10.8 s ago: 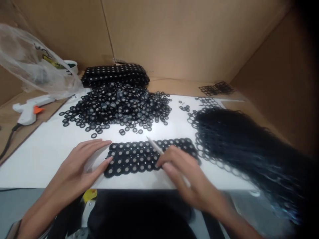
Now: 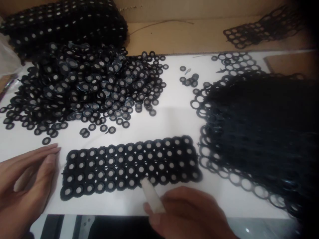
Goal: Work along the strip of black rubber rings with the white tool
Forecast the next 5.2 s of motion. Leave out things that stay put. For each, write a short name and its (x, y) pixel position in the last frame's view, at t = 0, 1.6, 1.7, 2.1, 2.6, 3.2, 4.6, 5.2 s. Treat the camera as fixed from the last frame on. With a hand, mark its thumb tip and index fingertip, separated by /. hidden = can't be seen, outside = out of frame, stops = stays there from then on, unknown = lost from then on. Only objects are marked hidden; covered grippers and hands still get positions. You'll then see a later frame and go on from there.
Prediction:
white pen-shaped tool: hidden (159, 218) (163, 218) (175, 212) (187, 203) (186, 205) (190, 209) (211, 220)

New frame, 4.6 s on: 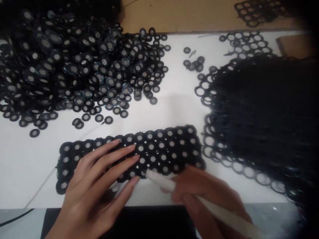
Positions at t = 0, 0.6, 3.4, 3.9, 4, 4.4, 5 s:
white pen-shaped tool: (197, 200) (221, 210) (279, 196) (299, 212) (286, 207) (250, 199) (207, 202)
left hand: (127, 172)/(138, 159) (121, 195)/(135, 200) unknown
right hand: (178, 198)/(173, 205) (203, 192)/(190, 211) (291, 183)/(273, 198) (318, 203)/(287, 207) (295, 195)/(265, 196) (245, 189)/(227, 184) (196, 194)/(191, 194)

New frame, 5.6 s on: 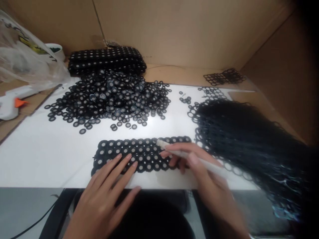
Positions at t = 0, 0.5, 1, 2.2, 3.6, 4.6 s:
strip of black rubber rings: (143, 155) (132, 177) (133, 174) stops
white pen-shaped tool: (191, 158) (187, 205) (165, 195) (160, 199) (162, 198) (176, 189)
left hand: (132, 186)/(138, 164) (103, 200)/(119, 187) (126, 203)/(128, 215) (120, 196)/(119, 236) (121, 198)/(129, 187) (121, 197)/(128, 189)
right hand: (187, 150)/(167, 148) (158, 191)/(160, 207) (153, 193)/(147, 203) (147, 197)/(140, 209) (149, 194)/(139, 188) (162, 182)/(154, 188)

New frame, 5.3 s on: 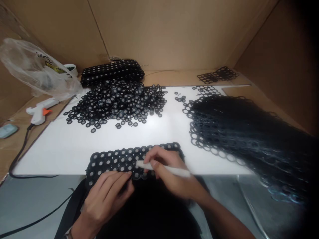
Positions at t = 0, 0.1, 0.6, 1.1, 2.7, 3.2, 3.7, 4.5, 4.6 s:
white pen-shaped tool: (163, 169) (163, 169) (164, 168) (163, 168) (161, 169) (162, 163) (165, 165) (133, 183) (135, 182)
left hand: (126, 177)/(130, 174) (126, 175)/(129, 173) (124, 173)/(131, 167) (116, 183)/(130, 176) unknown
right hand: (152, 162)/(145, 165) (152, 162)/(145, 165) (153, 161)/(145, 164) (153, 160)/(145, 163) (151, 160)/(144, 165) (151, 152)/(144, 157) (152, 151)/(147, 157) (121, 182)/(113, 186) (122, 181)/(114, 185)

